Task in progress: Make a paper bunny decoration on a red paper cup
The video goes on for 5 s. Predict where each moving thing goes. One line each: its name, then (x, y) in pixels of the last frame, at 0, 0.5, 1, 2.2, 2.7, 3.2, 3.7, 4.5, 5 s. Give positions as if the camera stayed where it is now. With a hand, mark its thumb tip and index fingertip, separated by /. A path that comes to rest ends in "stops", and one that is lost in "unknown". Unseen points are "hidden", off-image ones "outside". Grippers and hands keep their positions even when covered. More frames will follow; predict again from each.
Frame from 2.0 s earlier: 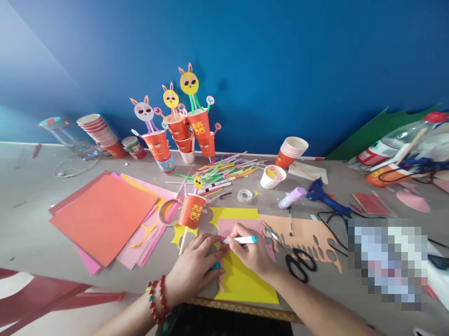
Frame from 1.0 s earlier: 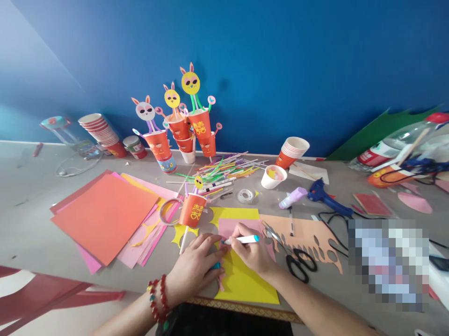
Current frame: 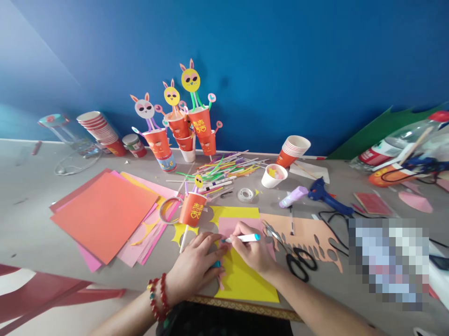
white marker with blue end: (243, 238) (243, 238) (244, 237) (258, 227) (265, 228) (269, 247) (277, 248) (286, 245) (277, 248)
blue marker cap: (217, 264) (217, 264) (217, 264) (218, 263) (218, 257) (234, 254) (237, 256) (230, 238) (238, 250)
left hand: (225, 269)/(232, 246) (224, 268)/(232, 246) (225, 268)/(232, 246) (222, 263)/(231, 248) (226, 259)/(228, 255) (250, 258)/(247, 253) (263, 263)/(240, 262) (227, 214)/(230, 252) (242, 235)/(237, 263)
right hand: (232, 234)/(238, 243) (232, 235)/(238, 243) (232, 233)/(238, 242) (247, 222)/(252, 233) (254, 221)/(259, 236) (256, 238)/(262, 255) (279, 233)/(269, 245) (310, 229)/(288, 244) (285, 235)/(273, 251)

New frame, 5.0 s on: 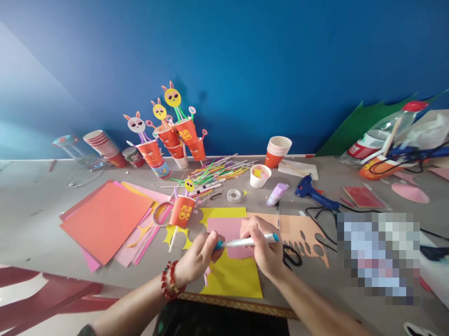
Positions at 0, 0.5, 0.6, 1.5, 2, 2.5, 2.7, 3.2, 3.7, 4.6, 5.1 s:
white marker with blue end: (251, 241) (250, 247) (250, 245) (207, 216) (223, 221) (231, 193) (226, 182) (239, 188) stops
blue marker cap: (219, 245) (226, 251) (228, 251) (213, 240) (221, 243) (224, 214) (224, 205) (226, 188) stops
pink paper piece with cut edge: (230, 235) (230, 235) (230, 235) (230, 235) (230, 235) (230, 235) (230, 235) (230, 235) (228, 240) (230, 219) (224, 208)
left hand: (217, 230)/(216, 257) (228, 233)/(224, 259) (231, 233)/(224, 262) (213, 222)/(211, 250) (216, 222)/(220, 251) (215, 198)/(216, 215) (216, 181)/(214, 185) (225, 199)/(226, 199) (219, 230)/(221, 224) (218, 223)/(214, 228) (216, 214)/(217, 211)
right hand: (251, 227)/(245, 243) (247, 227)/(245, 251) (248, 225)/(246, 248) (218, 237)/(216, 234) (228, 225)/(225, 235) (219, 228)/(223, 233) (212, 239)/(224, 251) (234, 222)/(229, 219) (238, 229)/(230, 225) (279, 217)/(272, 205) (290, 264)/(289, 261)

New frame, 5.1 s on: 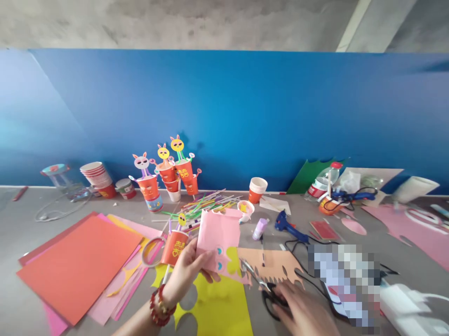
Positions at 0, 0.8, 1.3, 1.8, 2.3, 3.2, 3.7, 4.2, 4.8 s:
pink paper piece with cut edge: (219, 243) (213, 235) (218, 241) (217, 241) (218, 240) (216, 240) (216, 240) (216, 243) (219, 246)
black-handled scissors: (264, 286) (246, 284) (238, 279) (239, 279) (239, 279) (240, 283) (242, 285) (243, 286) (247, 292)
left hand: (213, 248)/(212, 246) (208, 249)/(210, 244) (212, 259)/(213, 251) (212, 259)/(214, 254) (212, 256)/(214, 252) (213, 256)/(215, 250) (212, 256)/(215, 251) (212, 259)/(213, 254) (211, 262)/(214, 256)
right hand: (277, 301)/(276, 298) (246, 289)/(251, 294) (237, 286)/(241, 292) (236, 286)/(237, 291) (235, 285)/(238, 295) (238, 289)/(238, 298) (238, 291)/(246, 302) (238, 295)/(257, 301) (240, 300)/(258, 304)

